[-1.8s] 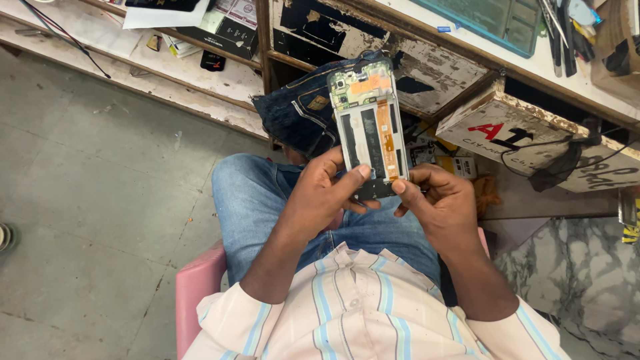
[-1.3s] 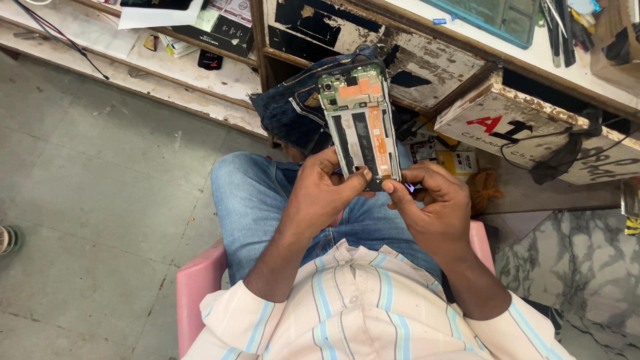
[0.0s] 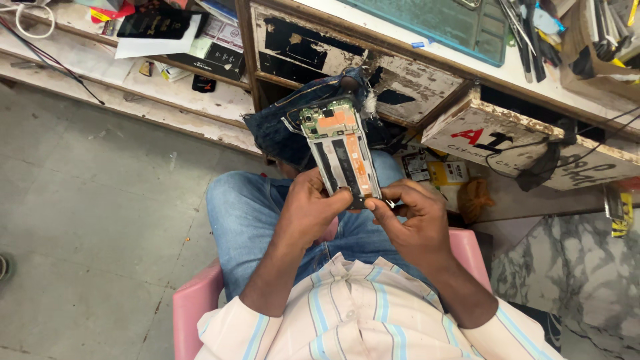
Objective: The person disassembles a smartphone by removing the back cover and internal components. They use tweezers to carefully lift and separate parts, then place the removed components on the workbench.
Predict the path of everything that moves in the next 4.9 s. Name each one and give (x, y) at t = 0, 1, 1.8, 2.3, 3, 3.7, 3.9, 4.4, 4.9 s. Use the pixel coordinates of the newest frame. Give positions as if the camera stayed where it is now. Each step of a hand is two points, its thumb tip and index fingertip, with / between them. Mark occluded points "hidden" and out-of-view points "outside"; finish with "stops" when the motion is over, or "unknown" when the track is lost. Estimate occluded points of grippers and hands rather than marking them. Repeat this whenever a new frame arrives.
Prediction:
opened smartphone chassis: (341, 155) (350, 154) (321, 149) (326, 149) (349, 142) (299, 184) (303, 189) (314, 193) (319, 206)
left hand: (347, 194)/(356, 187) (349, 184)/(354, 174) (313, 163)/(321, 146) (309, 168)/(313, 152) (329, 166)/(329, 144) (254, 160)/(303, 143) (254, 163)/(311, 147) (261, 162)/(319, 146) (271, 165)/(322, 140)
right hand: (369, 204)/(371, 198) (376, 202)/(372, 199) (506, 31)/(513, 25) (412, 146)/(406, 136) (368, 181)/(366, 168) (442, 122)/(445, 108) (530, 48)/(534, 39) (527, 47)/(525, 28) (513, 53)/(518, 36)

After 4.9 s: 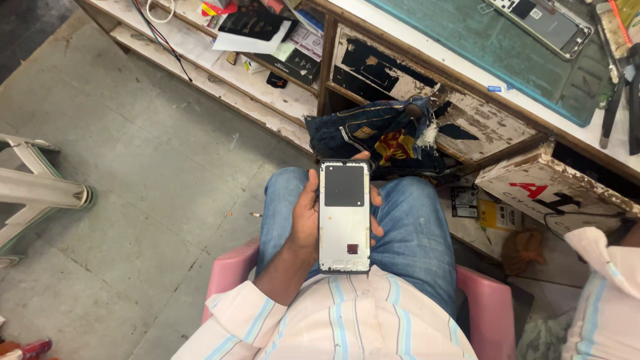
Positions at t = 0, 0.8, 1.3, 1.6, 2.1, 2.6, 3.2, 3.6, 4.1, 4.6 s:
opened smartphone chassis: (345, 216) (353, 245) (363, 242) (362, 242) (361, 242) (357, 250) (352, 255) (351, 252) (350, 256) (361, 245)
silver metal tweezers: hidden (405, 234) (379, 272) (372, 274) (365, 274) (387, 252) (397, 233) (396, 238) (394, 246) (369, 285)
left hand: (309, 167)/(364, 154) (337, 189)/(389, 199) (355, 192)/(393, 207) (354, 191)/(393, 205) (352, 191)/(390, 206) (350, 194)/(382, 210) (345, 199)/(385, 224) (344, 196)/(386, 214) (346, 198)/(384, 219) (353, 197)/(394, 207)
right hand: (599, 105)/(609, 87) (380, 238)/(386, 230) (344, 279)/(347, 271) (339, 281)/(343, 274) (335, 280)/(339, 274) (354, 246)/(356, 241) (363, 229)/(366, 227) (358, 232)/(359, 231) (356, 240)/(357, 237) (334, 294)/(338, 287)

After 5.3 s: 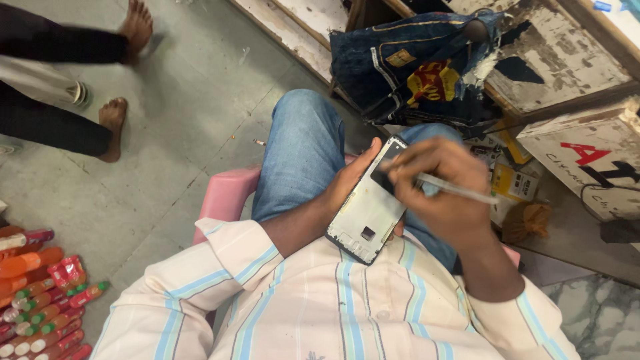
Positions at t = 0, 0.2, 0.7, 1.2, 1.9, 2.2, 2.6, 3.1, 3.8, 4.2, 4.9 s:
opened smartphone chassis: (371, 202) (373, 203) (368, 189) (392, 175) (378, 180) (378, 182) (378, 180) (375, 182) (379, 174) (381, 151) (414, 196)
silver metal tweezers: (442, 185) (454, 158) (486, 146) (482, 141) (447, 147) (445, 145) (452, 145) (443, 144) (472, 141) (451, 148) (473, 136)
left hand: (373, 138)/(418, 162) (370, 140)/(416, 164) (351, 121)/(411, 126) (350, 133)/(404, 112) (334, 124)/(395, 128) (333, 127)/(389, 132) (332, 128)/(389, 133) (331, 129)/(385, 133) (329, 119)/(394, 110) (320, 125)/(377, 84) (383, 139)/(447, 163)
right hand: (395, 178)/(401, 176) (415, 146)/(422, 143) (444, 136)/(460, 128) (447, 134)/(452, 123) (407, 129)/(412, 115) (406, 128)/(413, 115) (413, 125)/(420, 116) (405, 126)/(411, 119) (443, 125)/(448, 108) (422, 145)/(423, 131) (442, 148)/(442, 128)

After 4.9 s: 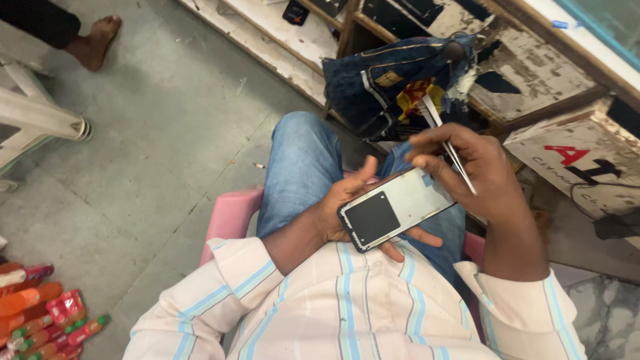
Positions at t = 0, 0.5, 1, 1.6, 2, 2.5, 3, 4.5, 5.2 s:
opened smartphone chassis: (398, 207) (388, 196) (400, 200) (401, 205) (400, 207) (402, 206) (398, 199) (386, 196) (381, 197)
silver metal tweezers: (449, 146) (420, 193) (401, 217) (402, 231) (399, 231) (399, 227) (415, 213) (493, 198) (466, 191)
left hand: (365, 153)/(429, 172) (375, 162)/(416, 192) (383, 167)/(418, 191) (388, 172)/(422, 180) (388, 173)/(420, 184) (388, 174)/(417, 195) (381, 167)/(414, 202) (370, 165)/(410, 196) (370, 167)/(408, 200)
right hand: (421, 159)/(420, 140) (400, 195)/(392, 172) (371, 215)/(370, 194) (367, 231)/(367, 212) (365, 233)/(364, 214) (363, 227)/(362, 210) (379, 205)/(380, 193) (453, 180)/(461, 174) (429, 170)/(437, 159)

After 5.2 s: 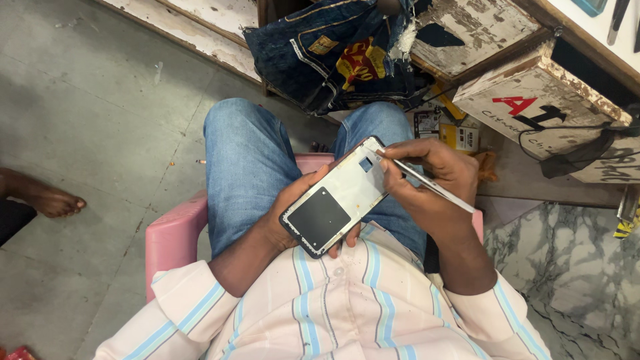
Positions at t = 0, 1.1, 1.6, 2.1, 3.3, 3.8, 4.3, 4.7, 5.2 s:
opened smartphone chassis: (339, 196) (340, 197) (345, 205) (347, 205) (347, 210) (344, 207) (360, 211) (365, 197) (329, 221)
silver metal tweezers: (425, 181) (422, 184) (406, 161) (397, 167) (394, 174) (440, 163) (420, 198) (465, 190) (407, 228)
left hand: (322, 165)/(368, 194) (324, 164)/(368, 190) (330, 168)/(376, 188) (333, 168)/(376, 188) (336, 170)/(378, 180) (333, 174)/(372, 171) (357, 163)/(386, 175) (333, 152)/(331, 146) (323, 177)/(318, 156)
right hand: (384, 163)/(390, 151) (383, 163)/(390, 153) (379, 159)/(379, 146) (372, 169)/(379, 157) (370, 173)/(376, 160) (417, 160)/(429, 156) (396, 236)/(409, 197) (416, 228)/(453, 187) (373, 263)/(381, 235)

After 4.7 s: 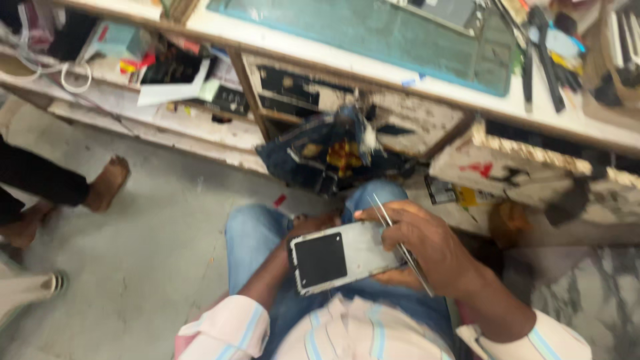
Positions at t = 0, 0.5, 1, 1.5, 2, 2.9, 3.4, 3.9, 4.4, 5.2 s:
opened smartphone chassis: (352, 255) (333, 279) (318, 297) (321, 225) (314, 214) (280, 226) (286, 265) (301, 273) (303, 277) (303, 278)
silver metal tweezers: (402, 245) (388, 280) (379, 302) (367, 239) (363, 232) (372, 225) (352, 250) (332, 248) (329, 252) (330, 246)
left hand: (331, 217)/(335, 210) (335, 237)/(331, 218) (324, 240)/(327, 216) (289, 248)/(322, 186) (267, 239)/(307, 171) (232, 241)/(282, 174) (242, 267)/(295, 209) (263, 280)/(302, 203) (270, 282)/(307, 205) (273, 282)/(309, 209)
right hand: (370, 280)/(388, 244) (357, 315)/(360, 289) (363, 308)/(361, 294) (314, 264)/(354, 228) (310, 258)/(351, 221) (360, 243)/(349, 199) (311, 233)/(314, 208) (303, 238)/(302, 221) (297, 241)/(297, 223) (303, 234)/(303, 222)

